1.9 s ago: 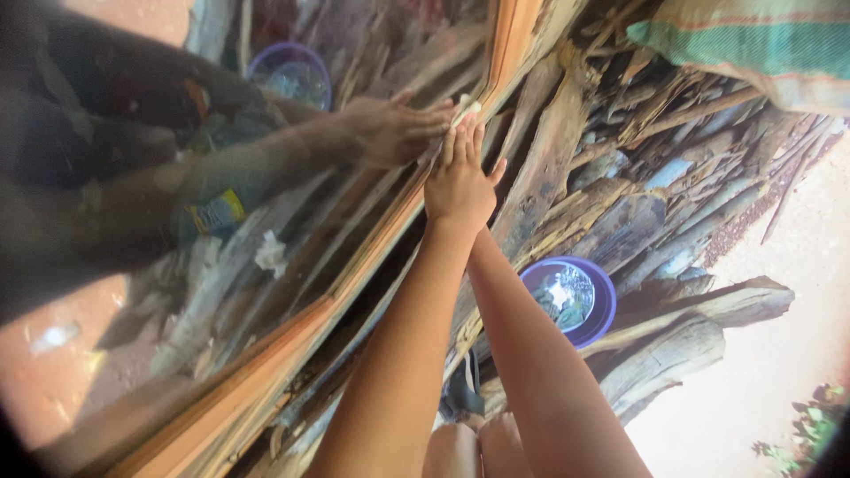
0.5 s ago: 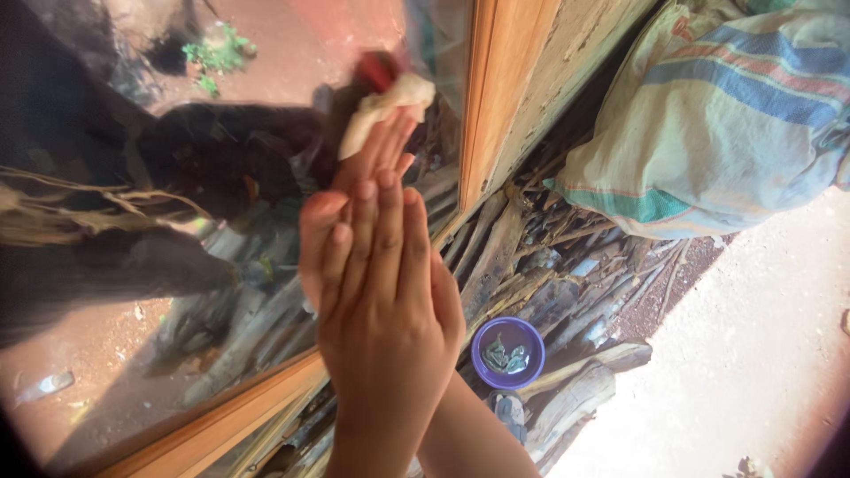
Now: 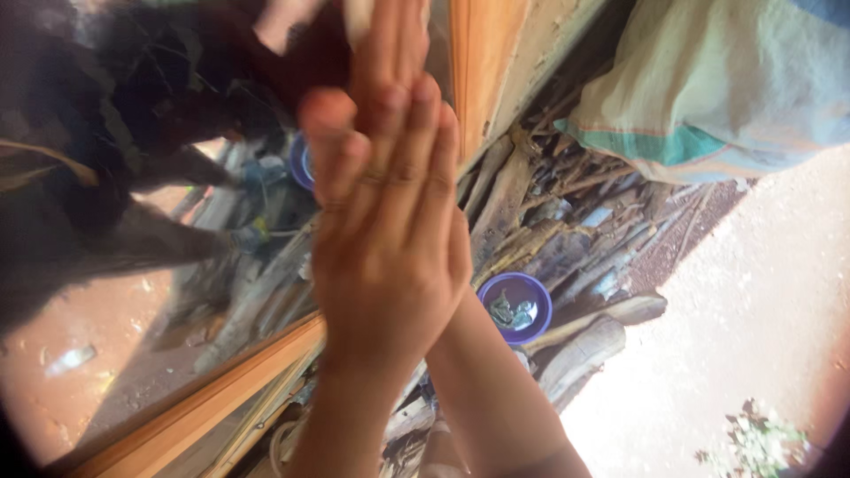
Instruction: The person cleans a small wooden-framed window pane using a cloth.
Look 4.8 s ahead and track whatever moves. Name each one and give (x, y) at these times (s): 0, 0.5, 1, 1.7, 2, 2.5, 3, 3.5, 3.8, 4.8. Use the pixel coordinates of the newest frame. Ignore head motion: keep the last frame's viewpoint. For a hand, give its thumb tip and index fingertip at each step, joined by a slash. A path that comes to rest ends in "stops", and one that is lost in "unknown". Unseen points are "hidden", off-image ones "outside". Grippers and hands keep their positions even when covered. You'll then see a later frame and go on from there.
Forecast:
small off-white cloth: (359, 19) (439, 127) (444, 152) (394, 230) (347, 269) (351, 212) (263, 223) hidden hidden hidden
left hand: (435, 163)/(438, 109) (441, 199)/(443, 164) (446, 200)/(443, 177) (394, 266)/(378, 254) (348, 288)/(348, 264) (294, 347)/(255, 311) (77, 423)/(35, 331) unknown
right hand: (367, 169)/(406, 107) (428, 191)/(456, 165) (424, 181)/(445, 159) (399, 230)/(394, 235) (353, 265)/(339, 258) (368, 212)/(338, 209) (263, 232)/(264, 214) unknown

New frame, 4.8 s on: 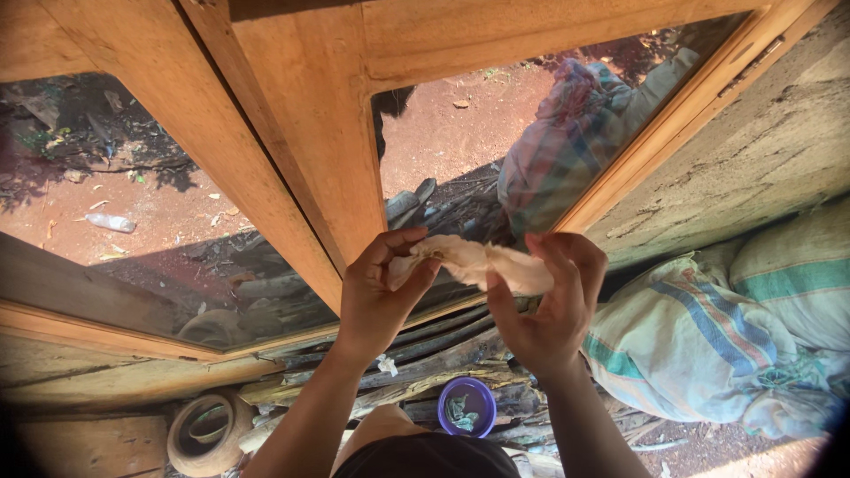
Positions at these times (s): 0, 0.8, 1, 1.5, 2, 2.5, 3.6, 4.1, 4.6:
small off-white cloth: (469, 262) (501, 303) (500, 293) (458, 313) (438, 316) (467, 253) (599, 96) (592, 113) (589, 110)
left hand: (433, 266)/(425, 235) (494, 303)/(495, 263) (491, 295)/(494, 259) (460, 307)/(466, 261) (410, 313)/(411, 272) (433, 271)/(434, 255) (566, 133)/(590, 94) (557, 135)/(579, 91) (558, 127)/(574, 85)
right hand: (491, 269)/(525, 237) (560, 295)/(560, 285) (637, 270)/(670, 255) (487, 328)/(473, 291) (464, 335)/(477, 323) (503, 265)/(504, 256) (604, 106)/(618, 81) (606, 98)/(604, 82) unknown

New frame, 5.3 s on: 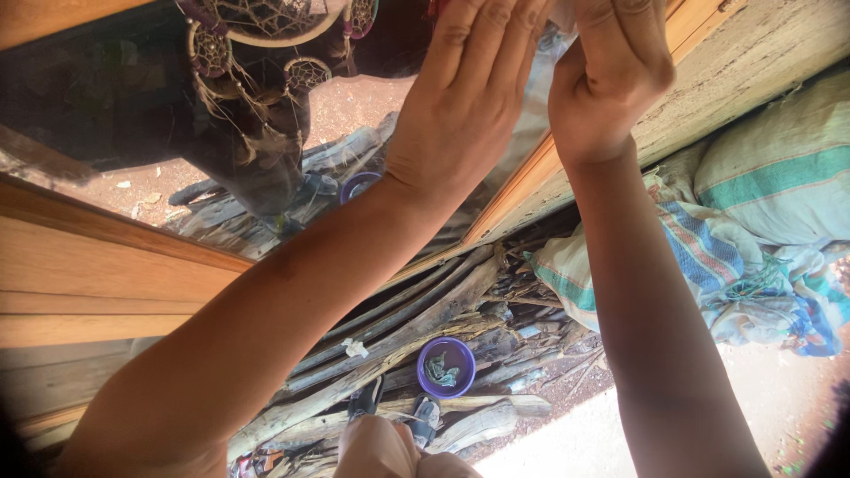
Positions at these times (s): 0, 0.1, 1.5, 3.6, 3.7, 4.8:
small off-white cloth: (562, 16) (560, 20) (456, 212) hidden outside outside
left hand: (493, 76)/outside (493, 88)/(516, 8) (428, 270)/(428, 232) unknown
right hand: (600, 14)/outside (596, 27)/outside (465, 238)/(447, 221) unknown

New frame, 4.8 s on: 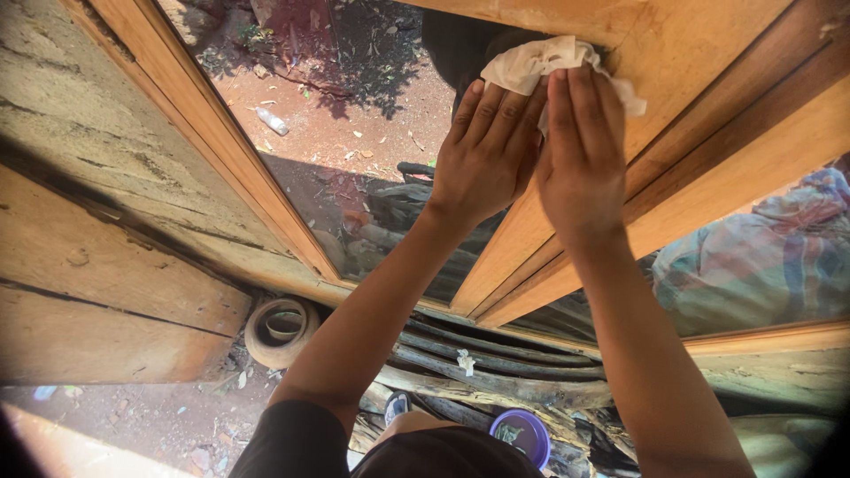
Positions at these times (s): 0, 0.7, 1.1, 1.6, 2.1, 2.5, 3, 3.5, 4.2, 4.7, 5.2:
small off-white cloth: (555, 62) (413, 44) (328, 25) (578, 63) (661, 67) (594, 129) (511, 219) (574, 133) (551, 49) (341, 19) (158, 2)
left hand: (535, 134)/(540, 87) (413, 111)/(401, 65) (353, 85)/(327, 33) (553, 127)/(566, 77) (611, 122)/(651, 64) (563, 181)/(582, 129) (500, 251)/(506, 218) (554, 174)/(596, 130) (536, 107)/(570, 53) (355, 72)/(335, 10) (179, 44)/outside
right hand: (552, 118)/(556, 80) (417, 105)/(402, 49) (345, 95)/(328, 36) (546, 126)/(566, 93) (583, 145)/(628, 98) (542, 188)/(587, 148) (496, 254)/(513, 221) (515, 192)/(558, 151) (507, 122)/(548, 71) (350, 97)/(363, 45) (200, 62)/outside

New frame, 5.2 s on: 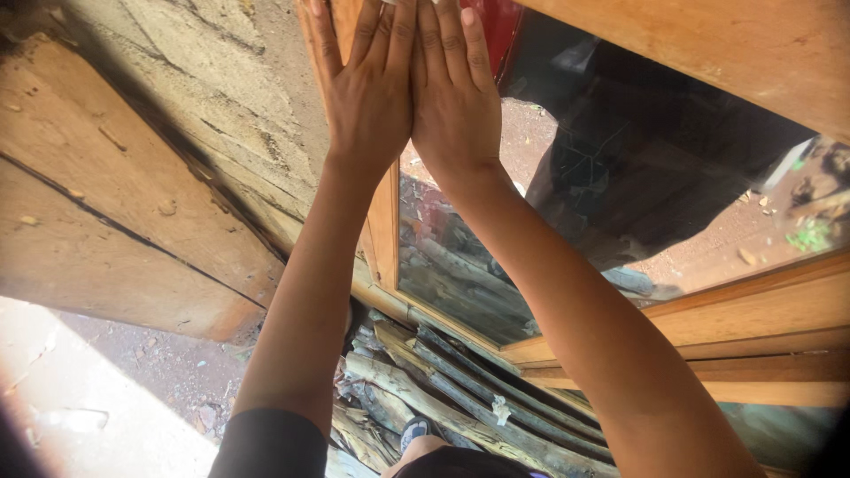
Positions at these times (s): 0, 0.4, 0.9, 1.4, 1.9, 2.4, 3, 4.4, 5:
small off-white cloth: (412, 3) (398, 15) (393, 151) (424, 195) (696, 287) (831, 181) (839, 214) (619, 311) outside
left hand: (411, 47)/outside (395, 74)/(389, 7) (397, 199)/(390, 152) (426, 240)/(424, 199) (653, 296)/(672, 288) (765, 174)/(823, 155) (769, 224)/(847, 222) (594, 319)/(621, 313) outside
right hand: (418, 66)/(425, 4) (406, 84)/(407, 23) (405, 207)/(405, 164) (446, 234)/(439, 204) (696, 296)/(715, 296) outside (798, 251)/(803, 218) (618, 331)/(626, 321) outside

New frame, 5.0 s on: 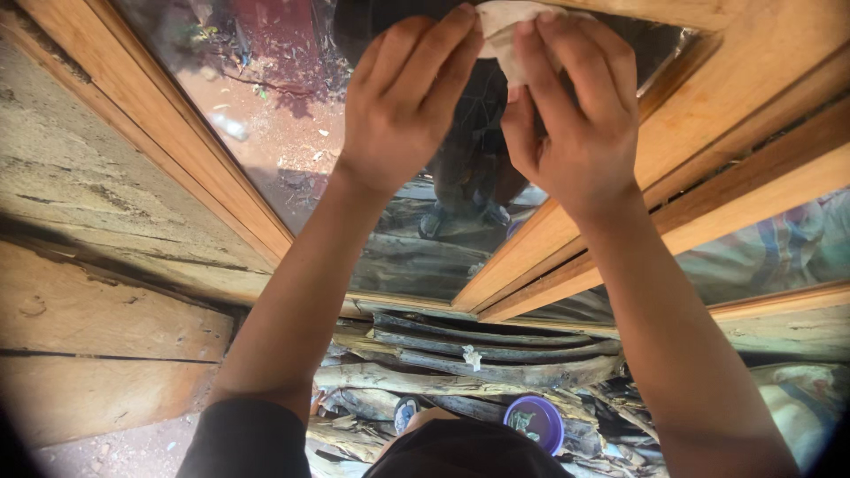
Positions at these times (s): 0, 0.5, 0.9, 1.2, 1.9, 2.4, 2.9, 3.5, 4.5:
small off-white cloth: (511, 33) (501, 112) (464, 229) (432, 260) (456, 14) (442, 204) (429, 234) (474, 47) (617, 91)
left hand: (461, 52)/(478, 14) (471, 135)/(480, 105) (440, 238)/(447, 226) (422, 269)/(424, 263) (401, 38)/(418, 2) (420, 202)/(423, 193) (406, 239)/(407, 228) (414, 83)/(424, 55) (526, 127)/(561, 99)
right hand: (534, 65)/(518, 26) (505, 147)/(494, 126) (445, 248)/(453, 242) (444, 278)/(439, 269) (474, 44)/(446, 18) (432, 224)/(434, 216) (438, 250)/(426, 240) (490, 101)/(460, 70) (647, 125)/(631, 112)

